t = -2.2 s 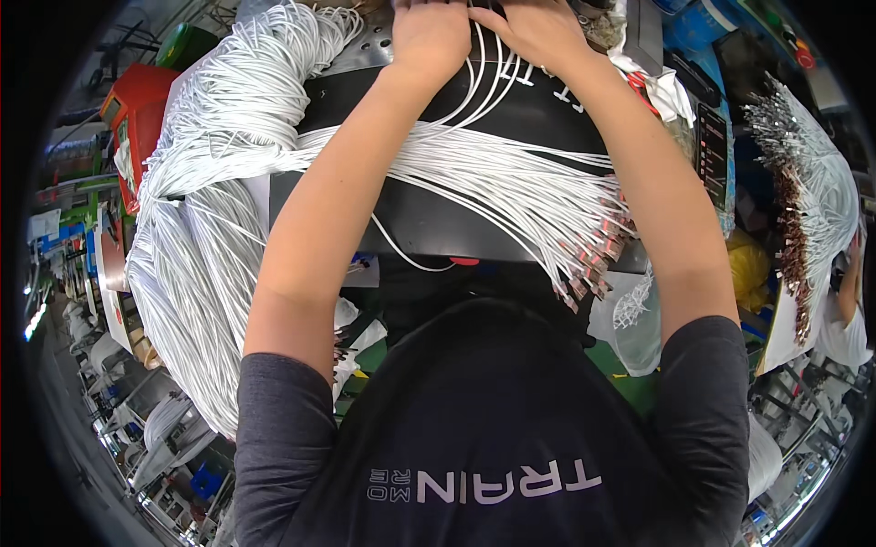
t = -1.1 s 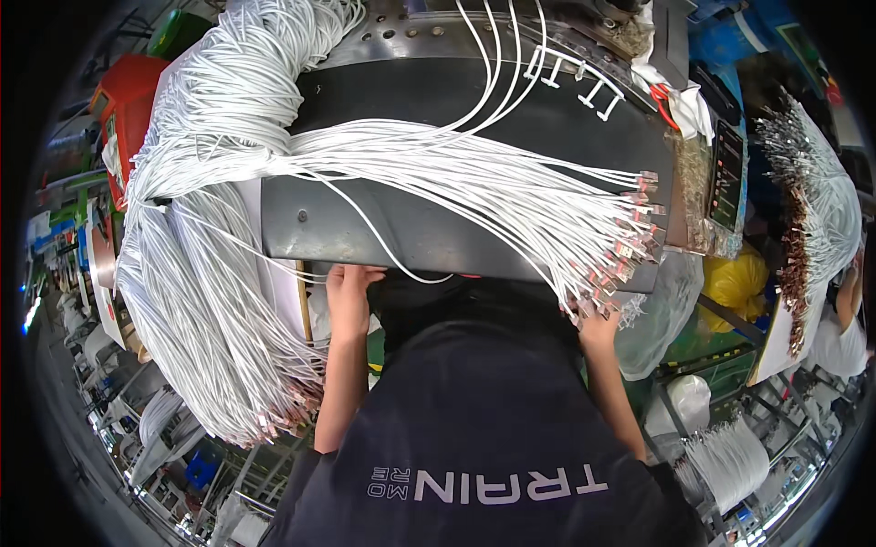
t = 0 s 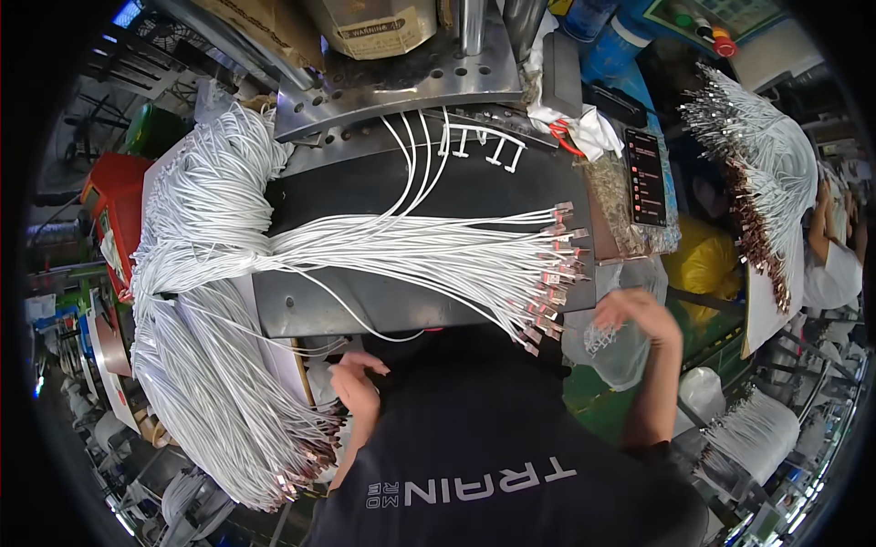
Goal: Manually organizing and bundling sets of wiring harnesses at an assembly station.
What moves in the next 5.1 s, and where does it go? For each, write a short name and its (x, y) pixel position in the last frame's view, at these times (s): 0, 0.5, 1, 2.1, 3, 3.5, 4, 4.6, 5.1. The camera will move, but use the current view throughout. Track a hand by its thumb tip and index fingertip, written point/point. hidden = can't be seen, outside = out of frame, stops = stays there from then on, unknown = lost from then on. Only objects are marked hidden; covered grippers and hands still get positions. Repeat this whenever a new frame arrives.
set of four white cables: hidden hidden (389, 180) (427, 209) (426, 233) (438, 239) (441, 240) stops
white plastic molding runner: (482, 145) (574, 195) hidden hidden hidden hidden hidden hidden hidden
metal connector jig bar: (482, 120) (482, 120) (482, 120) (482, 120) (482, 120) (475, 147) (473, 154) (476, 153) (493, 149)
left hand: (330, 361)/(375, 360) (439, 247)/(438, 210) (334, 223)/(325, 215) (415, 210)/(406, 209) (434, 157)/(450, 156) (465, 182)/(466, 186) (483, 194)/(482, 198) (473, 192)/(475, 199) (459, 187)/(464, 196)
right hand: (606, 301)/(592, 306) (613, 192)/(599, 181) (633, 290)/(628, 287) (456, 225)/(457, 216) (496, 191)/(494, 178) (505, 167)/(497, 146) (491, 164)/(479, 159) (490, 173)/(483, 158) (497, 177)/(502, 161)

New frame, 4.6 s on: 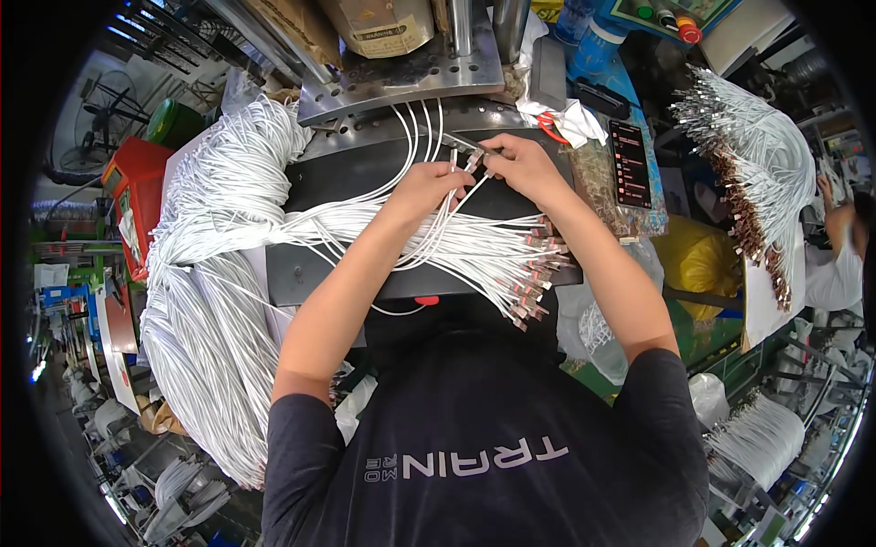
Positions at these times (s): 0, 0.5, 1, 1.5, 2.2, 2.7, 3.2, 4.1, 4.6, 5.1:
set of four white cables: (422, 134) (422, 134) (422, 134) (422, 134) (400, 129) (147, 204) hidden hidden hidden hidden
set of four white cables: (442, 223) (445, 220) (442, 222) (453, 230) (454, 241) (454, 241) (456, 212) (412, 147) (417, 141) (407, 143)
white plastic molding runner: hidden hidden hidden hidden hidden (424, 100) (470, 145) stops
metal connector jig bar: (475, 146) (489, 141) (495, 147) (483, 164) (475, 172) (475, 172) (455, 162) hidden hidden hidden
metal connector jig bar: hidden hidden hidden hidden hidden (433, 84) (483, 125) stops
left hand: (468, 176)/(471, 183) (457, 171)/(462, 180) (448, 167)/(451, 183) (466, 179)/(454, 203) (414, 104)/(431, 120) (154, 197)/(169, 213) (467, 231)/(460, 222) (408, 93)/(407, 85) (397, 83)/(390, 54) (372, 325)/(384, 345)
right hand: (486, 160)/(479, 149) (490, 162)/(496, 150) (495, 171)/(502, 157) (493, 187)/(497, 172) (443, 39)/(448, 35) (451, 70)/(457, 64) (508, 169)/(501, 153) (421, 57)/(424, 53) (423, 83)/(431, 58) (650, 232)/(636, 239)

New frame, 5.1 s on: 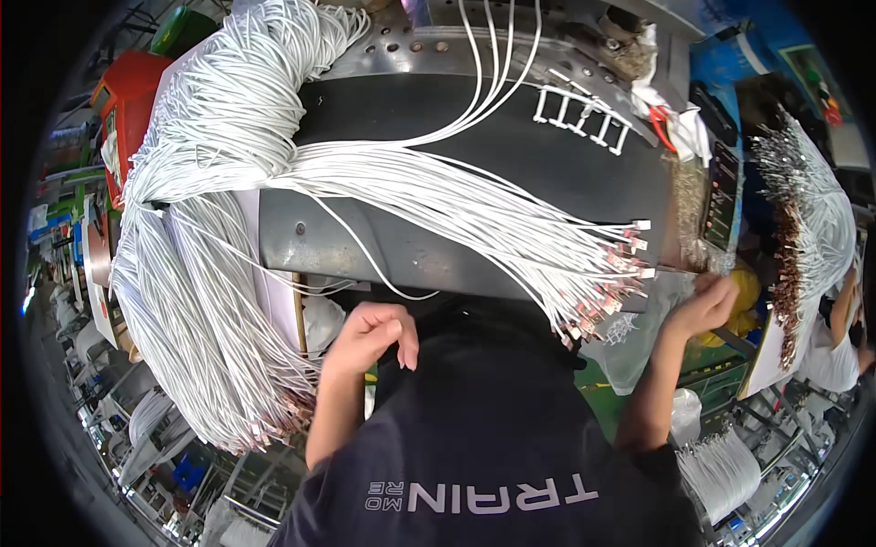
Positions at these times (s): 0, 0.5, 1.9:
white plastic molding runner: (582, 119) (582, 119) (733, 309)
left hand: (398, 316)/(407, 337) (348, 278)/(355, 281) (415, 189)/(418, 136)
right hand: (718, 277)/(701, 277) (574, 320)/(580, 306) (740, 284)/(732, 267)

